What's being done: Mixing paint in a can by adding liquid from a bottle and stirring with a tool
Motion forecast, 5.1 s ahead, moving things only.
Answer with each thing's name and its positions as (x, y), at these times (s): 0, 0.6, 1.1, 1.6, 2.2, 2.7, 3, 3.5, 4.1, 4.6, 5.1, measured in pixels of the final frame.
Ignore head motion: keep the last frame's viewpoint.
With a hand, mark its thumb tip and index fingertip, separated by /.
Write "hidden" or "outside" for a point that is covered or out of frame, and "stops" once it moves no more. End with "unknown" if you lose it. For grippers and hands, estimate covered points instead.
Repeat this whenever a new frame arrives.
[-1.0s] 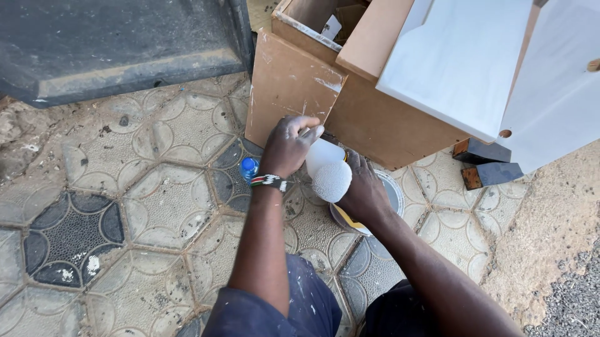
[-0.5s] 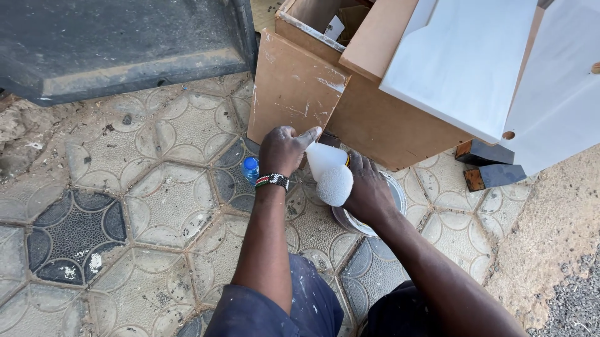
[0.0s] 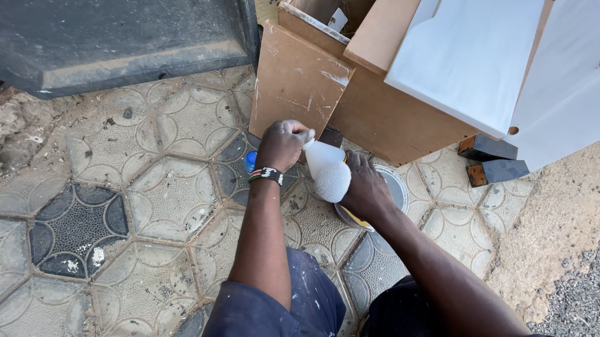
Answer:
white plastic bottle with yellow label: (331, 172) (334, 177) (302, 169) (291, 165) stops
blue plastic water bottle: (251, 163) (251, 163) (251, 163) (251, 165) (251, 167) (352, 185) (371, 188) (389, 193) (404, 176) (407, 178) (411, 180)
white paint-coated foam tool: (332, 182) (338, 174) (325, 169) (329, 170) (350, 155) (388, 148) (393, 157) (392, 182) (413, 189) stops
blue bottle cap: (251, 157) (251, 157) (251, 157) hidden hidden hidden hidden (365, 154) (394, 167) (394, 168) (383, 167)
left hand: (309, 135)/(313, 135) (316, 144)/(307, 134) (313, 152)/(310, 144) (277, 136)/(269, 133) (238, 136)/(244, 137) (352, 116)/(355, 115) (386, 114)/(379, 134) (378, 153)/(369, 144) (392, 175)/(398, 160) (398, 163)/(398, 165) (385, 170)/(375, 181)
right hand: (330, 193)/(348, 153) (327, 193)/(343, 155) (310, 180)/(316, 151) (323, 179)/(322, 169) (333, 162)/(336, 164) (349, 173)/(339, 160) (360, 173)/(352, 157) (369, 195)/(376, 176) (400, 191)/(402, 169) (407, 194)/(407, 168) (410, 200)/(408, 168)

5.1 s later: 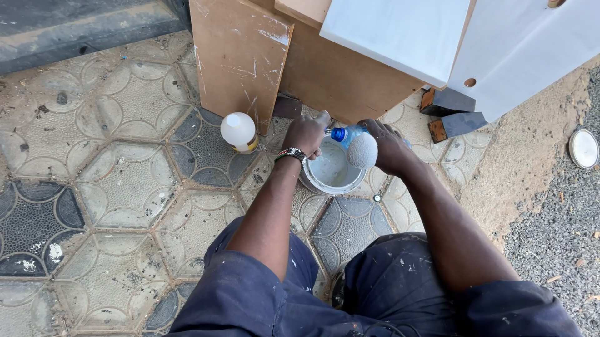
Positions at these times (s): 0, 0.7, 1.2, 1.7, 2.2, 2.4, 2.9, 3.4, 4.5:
blue plastic water bottle: (357, 137) (386, 151) (360, 146) (353, 135) (354, 132) (351, 130) (318, 148) (224, 155) (205, 134)
white paint-coated foam tool: (362, 151) (367, 157) (371, 153) (359, 148) (343, 143) (337, 144) (325, 143) (302, 134) (395, 159)
blue bottle cap: (328, 126) (317, 126) (323, 136) (335, 132) (322, 122) (316, 123) (294, 113) (211, 138) (192, 125)
left hand: (331, 129)/(325, 142) (315, 129)/(320, 126) (324, 144)/(326, 133) (336, 120)/(334, 129) (325, 106)/(325, 104) (315, 114)/(314, 115) (296, 119)/(302, 109) (207, 141)/(200, 135) (302, 186)/(300, 173)
right hand: (360, 158)/(357, 126) (374, 157)/(364, 141) (372, 159)/(363, 137) (357, 153)/(357, 124) (346, 149)/(347, 117) (340, 147)/(341, 115) (306, 150)/(302, 126) (285, 146)/(281, 137) (373, 166)/(370, 160)

